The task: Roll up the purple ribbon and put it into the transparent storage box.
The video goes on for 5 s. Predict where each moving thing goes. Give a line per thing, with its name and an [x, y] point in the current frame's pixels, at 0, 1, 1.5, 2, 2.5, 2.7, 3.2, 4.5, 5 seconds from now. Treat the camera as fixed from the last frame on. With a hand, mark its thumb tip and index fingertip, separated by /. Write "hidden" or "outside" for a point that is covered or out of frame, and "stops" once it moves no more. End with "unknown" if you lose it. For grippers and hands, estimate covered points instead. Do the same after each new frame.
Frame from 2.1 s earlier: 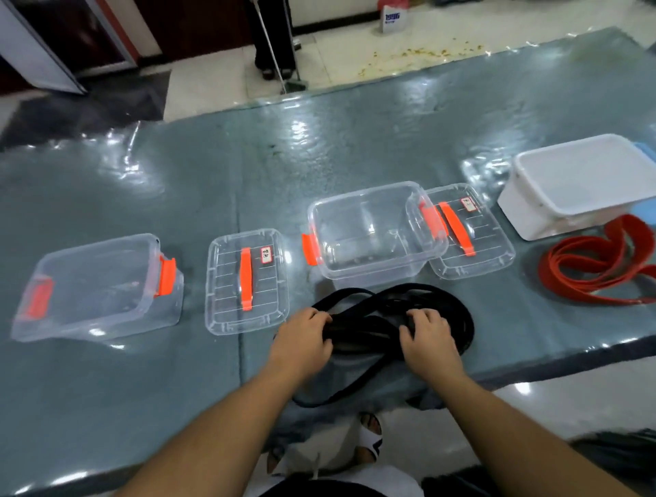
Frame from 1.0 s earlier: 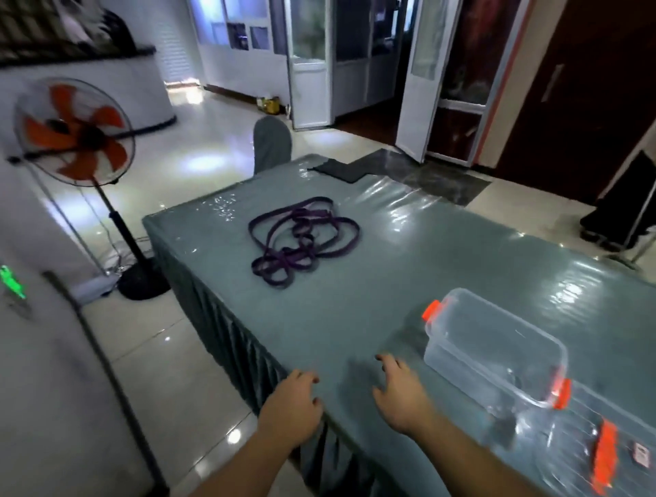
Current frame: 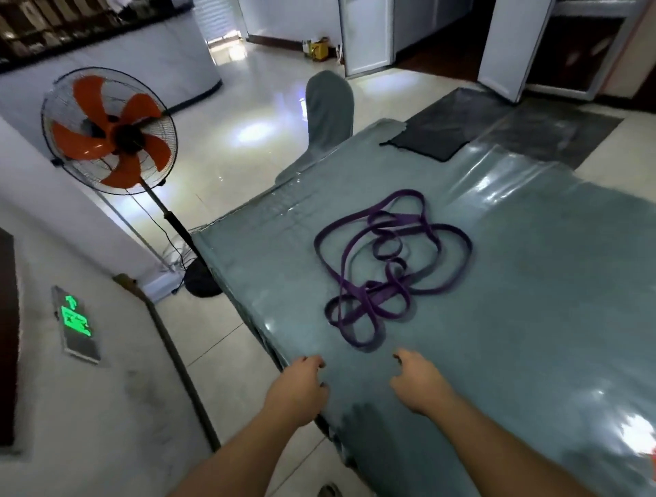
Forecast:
purple ribbon: [387, 266] [380, 256] [407, 244] [434, 253] [450, 246] [440, 268] [447, 306] [434, 317] [435, 316]
left hand: [327, 380]/[324, 361] [339, 305]/[355, 269] [426, 273]/[436, 260] [443, 185]/[440, 201] [452, 55]/[468, 64] [423, 115]/[436, 128] [399, 249]/[399, 254] [421, 268]/[447, 267] [415, 274]/[437, 270]
right hand: [395, 377]/[395, 357] [354, 307]/[356, 312] [434, 206]/[430, 210] [516, 198]/[544, 176] [410, 212]/[405, 237] [437, 159]/[433, 180] [504, 127]/[473, 136] [467, 325]/[447, 332] [469, 330]/[449, 330]

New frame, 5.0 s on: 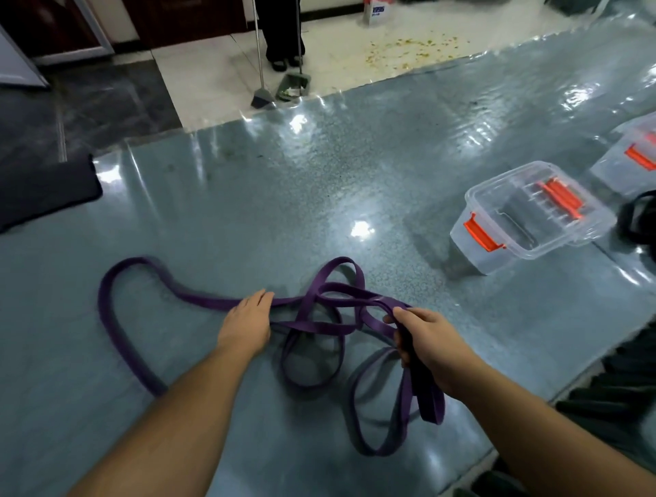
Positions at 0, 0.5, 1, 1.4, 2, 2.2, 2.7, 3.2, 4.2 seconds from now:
purple ribbon: [328, 326] [330, 329] [324, 340] [361, 356] [492, 368] [538, 369] [567, 384] [587, 359] [543, 307]
left hand: [262, 320]/[268, 293] [272, 336]/[269, 332] [238, 319]/[243, 345] [159, 205]/[197, 236] [506, 231]/[489, 213] [489, 250]/[535, 232] [520, 313]/[502, 292] [566, 310]/[563, 291] [502, 335]/[478, 310]
right hand: [394, 310]/[384, 328] [401, 321]/[394, 343] [396, 279]/[388, 297] [407, 221]/[393, 242] [492, 196]/[448, 231] [548, 233]/[516, 233] [639, 286]/[604, 277] outside [618, 277]/[591, 263]

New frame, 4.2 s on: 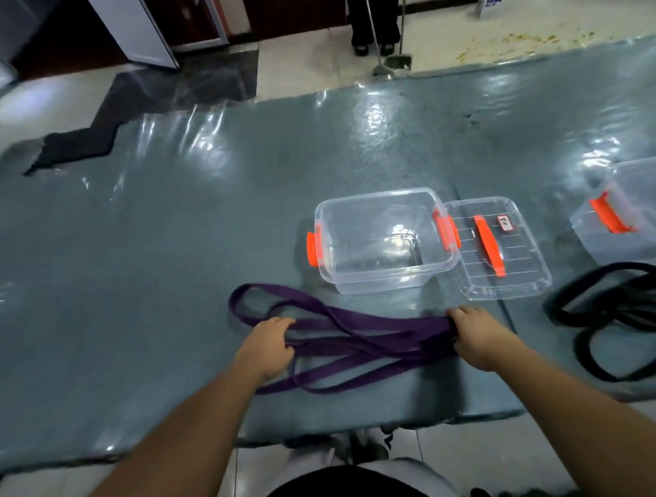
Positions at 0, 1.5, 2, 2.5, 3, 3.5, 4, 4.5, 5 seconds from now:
purple ribbon: [354, 340] [334, 345] [420, 364] [460, 360] [354, 203] [388, 91] outside outside outside
left hand: [287, 347]/[291, 320] [270, 253]/[289, 231] [371, 171]/[401, 143] [393, 76]/[405, 17] outside outside unknown
right hand: [461, 342]/[451, 319] [367, 259]/[359, 245] [383, 206]/[375, 200] [418, 51]/[407, 62] outside outside unknown

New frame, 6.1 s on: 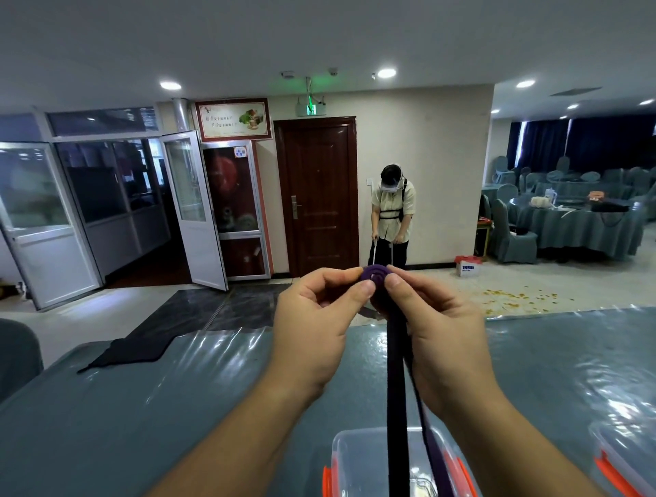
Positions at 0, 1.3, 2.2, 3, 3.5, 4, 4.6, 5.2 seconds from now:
purple ribbon: [385, 297] [389, 295] [386, 301] [387, 262] [386, 262] [392, 259] [395, 250] [397, 252]
left hand: [368, 283]/[363, 266] [379, 287]/[388, 279] [386, 297]/[389, 285] [388, 257]/[389, 247] [385, 261]/[388, 248] [382, 252]/[390, 248] [383, 245]/[393, 236] [384, 248]/[391, 242]
right hand: [390, 283]/[382, 267] [382, 292]/[368, 286] [390, 301]/[378, 283] [394, 269]/[395, 240] [394, 265]/[396, 241] [410, 265]/[402, 238] [407, 254]/[405, 224] [413, 255]/[409, 222]

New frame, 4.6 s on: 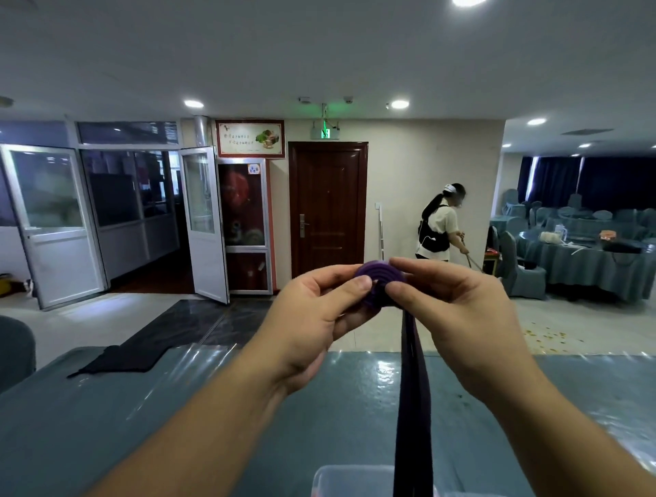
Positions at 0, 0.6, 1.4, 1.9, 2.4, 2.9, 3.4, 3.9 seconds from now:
purple ribbon: [379, 285] [380, 287] [380, 303] [381, 292] [381, 292] [385, 288] [385, 284] [382, 289]
left hand: [366, 279]/[380, 269] [368, 282]/[377, 275] [378, 286]/[385, 282] stops
right hand: [390, 290]/[391, 260] [394, 292]/[393, 258] [395, 302]/[392, 270] [406, 293]/[400, 261] [403, 295]/[398, 262] [406, 286]/[393, 269] [408, 281]/[407, 258] [400, 282]/[396, 257]

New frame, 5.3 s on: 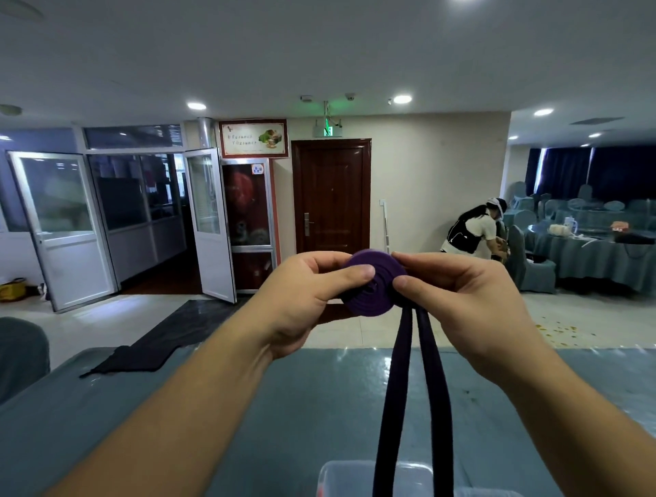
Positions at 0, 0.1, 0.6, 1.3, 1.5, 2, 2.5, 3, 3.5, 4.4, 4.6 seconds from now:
purple ribbon: [372, 283] [375, 273] [370, 276] [365, 274] [366, 269] [371, 276] [374, 292] [374, 278] [371, 278] [373, 271] [374, 284]
left hand: [372, 270]/[378, 265] [371, 262]/[380, 255] [369, 261]/[380, 256] [363, 251]/[372, 251] [359, 248]/[370, 249] [367, 258]/[377, 256] [379, 274]/[385, 266] [379, 262]/[383, 254] [370, 268]/[378, 257] [371, 266]/[373, 253] [372, 267]/[376, 262]
right hand: [399, 281]/[393, 251] [399, 273]/[399, 241] [398, 279]/[396, 248] [393, 268]/[386, 235] [394, 268]/[391, 233] [400, 269]/[395, 244] [398, 278]/[388, 247] [407, 270]/[400, 237] [404, 275]/[397, 238] [414, 258]/[404, 232] [413, 264]/[402, 239]

